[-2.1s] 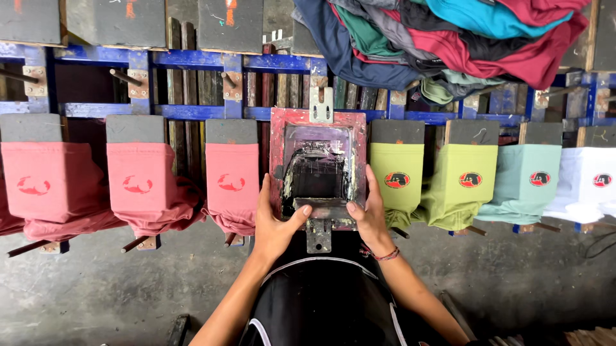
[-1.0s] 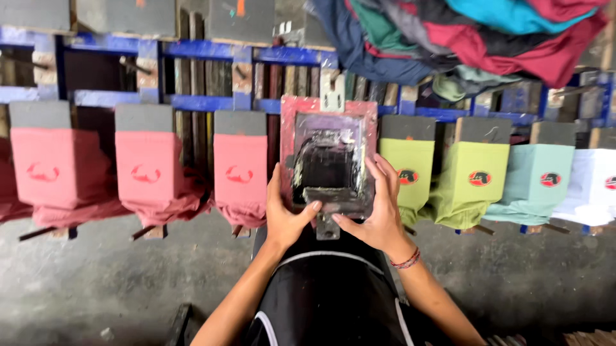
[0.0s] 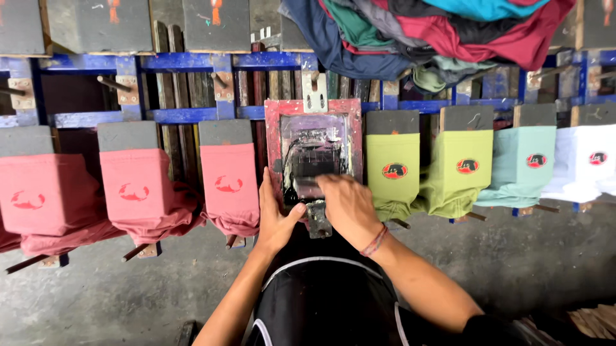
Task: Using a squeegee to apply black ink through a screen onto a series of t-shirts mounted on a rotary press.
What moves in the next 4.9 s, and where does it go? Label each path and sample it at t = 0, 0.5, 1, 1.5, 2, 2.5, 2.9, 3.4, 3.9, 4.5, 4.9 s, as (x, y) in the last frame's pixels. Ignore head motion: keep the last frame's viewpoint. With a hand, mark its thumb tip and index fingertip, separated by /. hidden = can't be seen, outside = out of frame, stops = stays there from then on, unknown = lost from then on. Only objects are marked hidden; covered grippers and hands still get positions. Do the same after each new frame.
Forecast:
red-framed printing screen: (314, 158) (315, 156) (316, 157) (305, 161) (224, 167) (226, 165) (228, 162) (224, 162) (224, 164) (132, 188) (115, 183)
small ink-stained squeegee: (318, 186) (318, 167) (320, 199) (311, 208) (235, 202) (231, 206) (236, 181) (232, 187) (226, 209) (141, 228) (124, 221)
left hand: (309, 205)/(265, 166) (307, 208)/(265, 166) (308, 209)/(263, 169) (292, 213)/(248, 178) (199, 196)/(170, 175) (209, 209)/(178, 176) (209, 207)/(178, 173) (210, 221)/(176, 175) (215, 222)/(174, 173) (109, 235)/(78, 198) (90, 223)/(68, 189)
right hand: (331, 191)/(317, 181) (331, 178)/(317, 168) (333, 217)/(365, 155) (334, 202)/(355, 155) (259, 186)/(288, 161) (249, 200)/(283, 157) (250, 194)/(238, 184) (242, 196)/(230, 184) (237, 228)/(276, 163) (156, 219)/(209, 169) (135, 208)/(192, 164)

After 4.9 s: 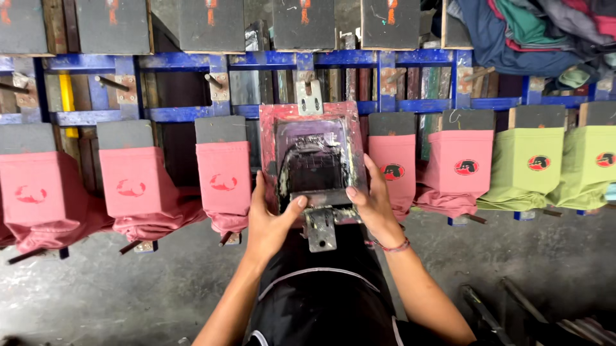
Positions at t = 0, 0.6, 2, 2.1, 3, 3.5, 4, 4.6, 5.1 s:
red-framed printing screen: (313, 165) (310, 156) (311, 157) (311, 158) (218, 160) (221, 161) (220, 160) (219, 163) (191, 172)
small ink-stained squeegee: (321, 199) (315, 196) (315, 198) (316, 200) (226, 198) (224, 205) (228, 204) (225, 209) (197, 223)
left hand: (308, 199)/(260, 171) (305, 204)/(258, 166) (304, 209)/(259, 164) (306, 210)/(260, 166) (202, 203)/(171, 170) (209, 212)/(172, 170) (208, 215)/(174, 170) (210, 223)/(169, 172) (175, 238)/(138, 188)
right hand: (346, 186)/(365, 150) (338, 204)/(360, 151) (336, 203)/(360, 152) (341, 200)/(359, 151) (246, 189)/(282, 153) (210, 227)/(219, 167) (246, 205)/(232, 195) (212, 234)/(244, 164) (219, 224)/(262, 165)

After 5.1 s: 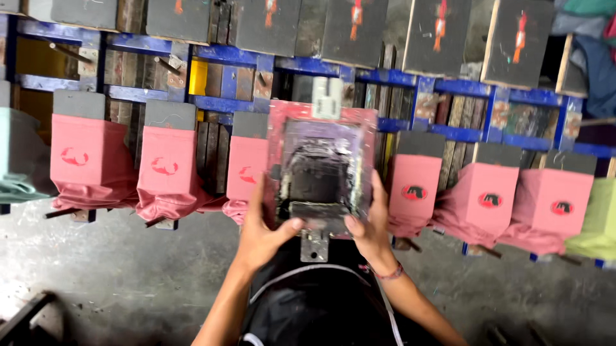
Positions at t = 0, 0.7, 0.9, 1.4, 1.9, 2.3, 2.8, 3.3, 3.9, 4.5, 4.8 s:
red-framed printing screen: (320, 167) (247, 158) (249, 156) (248, 153) (248, 151) (247, 151) (245, 151) (244, 151) (244, 152) stops
small ink-stained squeegee: (318, 215) (247, 198) (250, 198) (252, 190) (270, 157) (283, 181) (247, 170) (237, 187) (246, 199) (255, 166) (246, 197)
left hand: (303, 226)/(264, 173) (228, 201)/(200, 158) (230, 205)/(200, 157) (232, 198)/(204, 152) (222, 189)/(205, 154) (218, 186)/(204, 154) (197, 176)/(202, 152) (195, 175)/(203, 152) (197, 176)/(203, 152) (217, 192)/(205, 158) (232, 208)/(204, 160)
right hand: (345, 220)/(375, 171) (267, 195)/(306, 157) (275, 202)/(308, 161) (264, 199)/(255, 185) (272, 181)/(283, 170) (273, 195)/(297, 182) (258, 185)/(253, 170) (247, 187)/(236, 187) (260, 201)/(247, 187) (266, 184)/(251, 167) (255, 215)/(241, 191)

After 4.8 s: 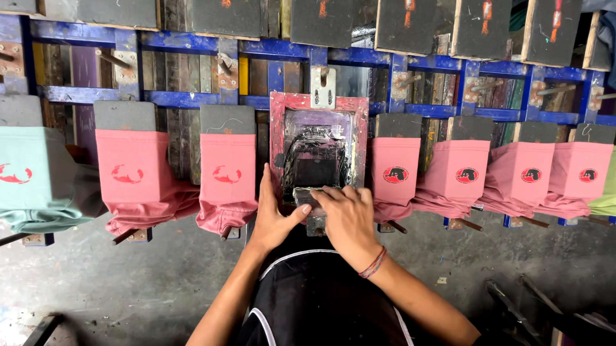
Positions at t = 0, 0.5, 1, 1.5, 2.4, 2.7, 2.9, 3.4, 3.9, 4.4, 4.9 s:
red-framed printing screen: (318, 154) (320, 156) (234, 170) (226, 151) (226, 153) (226, 154) (227, 153) (217, 158) (114, 160) (117, 151) (123, 151)
small ink-stained squeegee: (318, 198) (319, 198) (245, 207) (228, 195) (235, 196) (230, 195) (226, 200) (217, 207) (125, 199) (121, 198) (133, 173)
left hand: (312, 211)/(266, 164) (310, 205)/(267, 163) (218, 201)/(178, 174) (205, 196)/(171, 159) unknown
right hand: (329, 215)/(313, 193) (343, 204)/(370, 155) (267, 194)/(296, 155) (254, 196)/(289, 149) (253, 199)/(239, 191) (243, 196)/(231, 186) (236, 214)/(226, 181) (233, 209)/(280, 148) (138, 191)/(194, 147) (131, 207)/(184, 151) (148, 189)/(132, 175)

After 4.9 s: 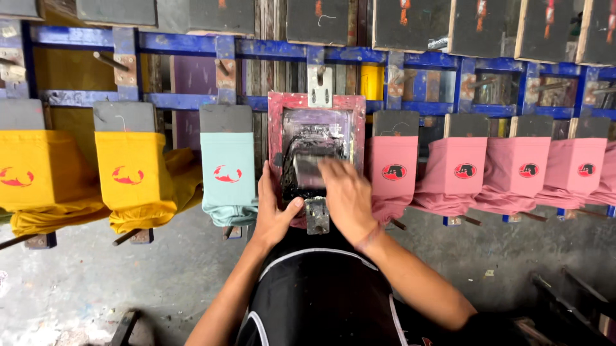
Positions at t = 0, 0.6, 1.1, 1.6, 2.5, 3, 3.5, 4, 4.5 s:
red-framed printing screen: (316, 152) (317, 151) (318, 149) (232, 167) (222, 160) (220, 153) stops
small ink-stained squeegee: (318, 171) (318, 195) (319, 194) (240, 207) (228, 204) (227, 200) (233, 174) (223, 180) (226, 199)
left hand: (304, 201)/(265, 164) (311, 209)/(265, 160) (310, 205)/(262, 160) (218, 209)/(177, 174) (208, 213)/(169, 168) (209, 207)/(169, 164) (202, 201)/(171, 161) (200, 207)/(169, 163) (208, 207)/(169, 160)
right hand: (332, 185)/(317, 173) (332, 207)/(319, 192) (347, 197)/(367, 149) (265, 198)/(297, 155) (252, 201)/(286, 146) (252, 198)/(284, 142) (250, 183)/(237, 175) (240, 189)/(225, 177) (240, 199)/(283, 148)

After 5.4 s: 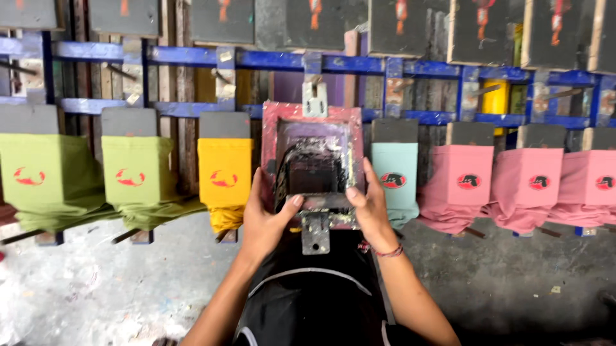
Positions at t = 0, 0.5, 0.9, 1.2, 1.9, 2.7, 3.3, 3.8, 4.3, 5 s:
red-framed printing screen: (312, 166) (312, 160) (311, 157) (313, 156) (312, 158) (217, 162) (219, 157) (218, 158) (216, 157) (176, 167)
small ink-stained squeegee: (321, 202) (315, 202) (314, 184) (314, 199) (315, 203) (226, 202) (224, 201) (220, 202) (214, 205) (181, 215)
left hand: (302, 197)/(259, 167) (299, 208)/(261, 169) (299, 204)/(261, 165) (297, 202)/(262, 164) (302, 215)/(260, 167) (199, 203)/(166, 172) (206, 207)/(172, 166) (200, 205)/(171, 165) (204, 219)/(169, 167) (158, 222)/(127, 181)
right hand: (349, 188)/(366, 157) (345, 203)/(367, 156) (329, 194)/(315, 183) (335, 201)/(321, 194) (329, 216)/(362, 157) (244, 186)/(280, 151) (207, 216)/(241, 160) (237, 205)/(223, 197) (226, 217)/(218, 192) (200, 221)/(250, 159)

